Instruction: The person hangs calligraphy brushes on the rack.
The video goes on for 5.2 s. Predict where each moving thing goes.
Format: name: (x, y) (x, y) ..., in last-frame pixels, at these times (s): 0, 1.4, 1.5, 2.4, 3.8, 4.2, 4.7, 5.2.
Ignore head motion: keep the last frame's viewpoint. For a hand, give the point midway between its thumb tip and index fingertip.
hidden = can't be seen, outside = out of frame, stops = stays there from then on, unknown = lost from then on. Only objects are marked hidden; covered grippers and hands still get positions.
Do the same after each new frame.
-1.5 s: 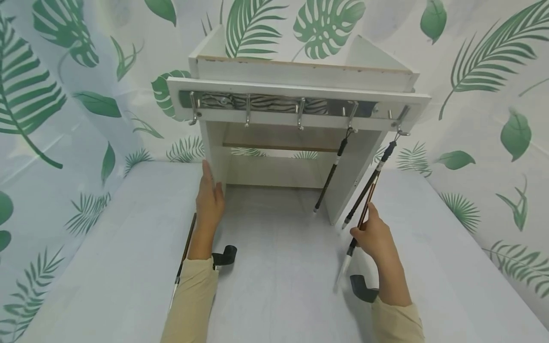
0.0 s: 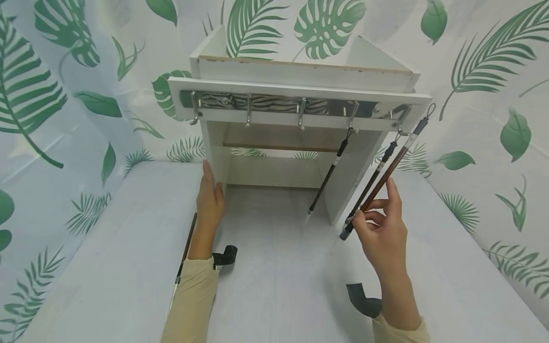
brown calligraphy brush with white tip: (383, 179) (344, 183) (343, 183) (319, 190) (303, 204) (301, 203) (296, 196) (295, 194)
right hand: (383, 195) (345, 204) (343, 205) (325, 214) (312, 218) (310, 217) (303, 215) (302, 214)

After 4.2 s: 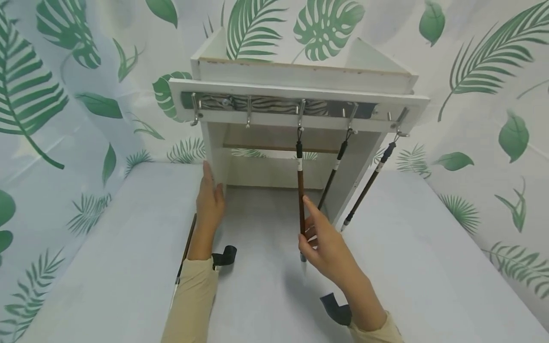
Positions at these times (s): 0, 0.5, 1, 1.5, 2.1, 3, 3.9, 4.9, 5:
brown calligraphy brush with white tip: (301, 203) (294, 198) (295, 196) (294, 193) (283, 180) stops
dark calligraphy brush with blue cap: (368, 187) (368, 187) (368, 187) (368, 187) (368, 187) (368, 187) (368, 187) (351, 184) (352, 183)
left hand: (223, 173) (222, 173) (223, 173) (223, 173) (223, 173) (223, 173) (223, 173) (220, 185) (218, 188)
right hand: (310, 218) (303, 215) (302, 215) (299, 220) (302, 218) (332, 202) (412, 170) (366, 168) (366, 168)

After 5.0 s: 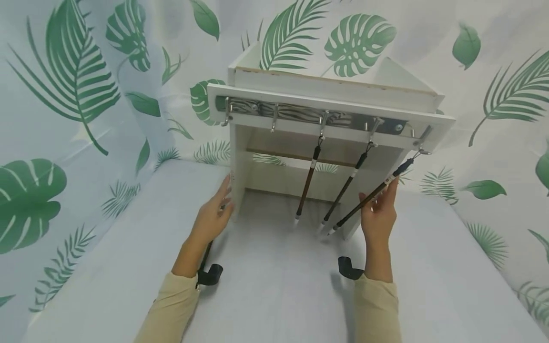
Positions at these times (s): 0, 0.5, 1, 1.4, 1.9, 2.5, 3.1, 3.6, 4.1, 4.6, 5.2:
slim brown calligraphy brush: hidden (203, 239) (203, 239) (203, 239) (204, 238) (199, 240) (198, 238) (201, 224) (207, 191) (222, 187) (251, 190)
left hand: (240, 188) (214, 199) (215, 218) (217, 225) (217, 234) (211, 236) (207, 235) (212, 219) (218, 196) (234, 199) (258, 206)

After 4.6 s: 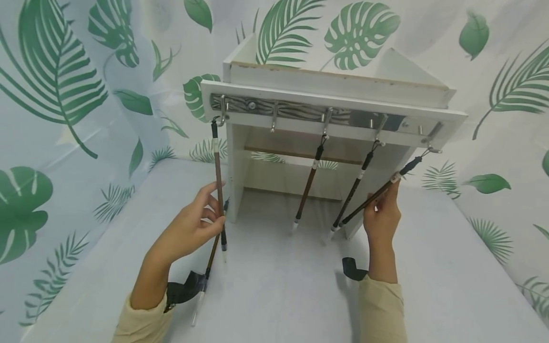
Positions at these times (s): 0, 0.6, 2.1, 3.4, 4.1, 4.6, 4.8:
slim brown calligraphy brush: (220, 191) (251, 193) (253, 198) (254, 198) (255, 193) stops
left hand: (233, 203) (258, 210) (262, 213) (263, 212) (263, 210) (264, 215) (265, 218)

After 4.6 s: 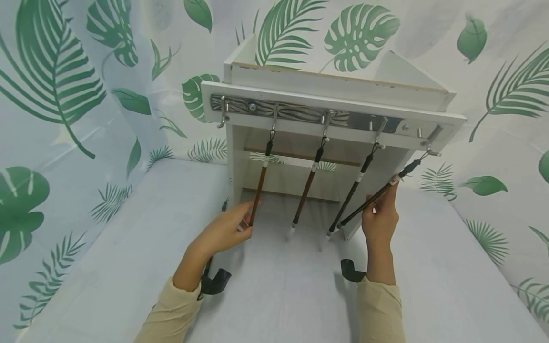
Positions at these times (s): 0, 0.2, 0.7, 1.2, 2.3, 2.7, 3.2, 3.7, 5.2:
slim brown calligraphy brush: (258, 193) (259, 193) (264, 183) stops
brown calligraphy brush with gray ferrule: (209, 262) (209, 262) (209, 262) (209, 262) (209, 262) (212, 253) (210, 248) (202, 234) (181, 180)
left hand: (263, 216) (264, 219) (256, 226) (236, 222) (231, 227) (232, 230) (228, 230) (217, 222) (202, 176)

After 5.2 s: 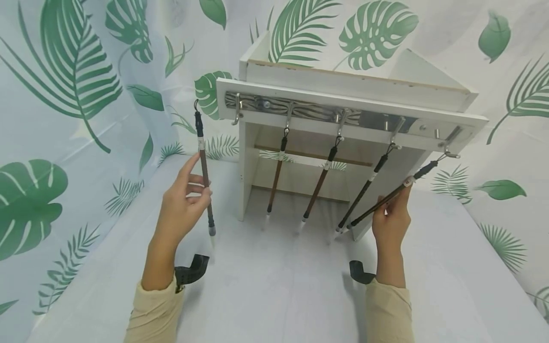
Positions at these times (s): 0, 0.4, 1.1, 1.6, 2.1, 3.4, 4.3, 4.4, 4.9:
brown calligraphy brush with gray ferrule: (205, 176) (220, 178) (225, 184) (226, 185) (226, 186) (228, 188) (229, 187) (229, 186) (231, 182)
left hand: (214, 173) (228, 177) (234, 181) (237, 185) (236, 185) (239, 184) stops

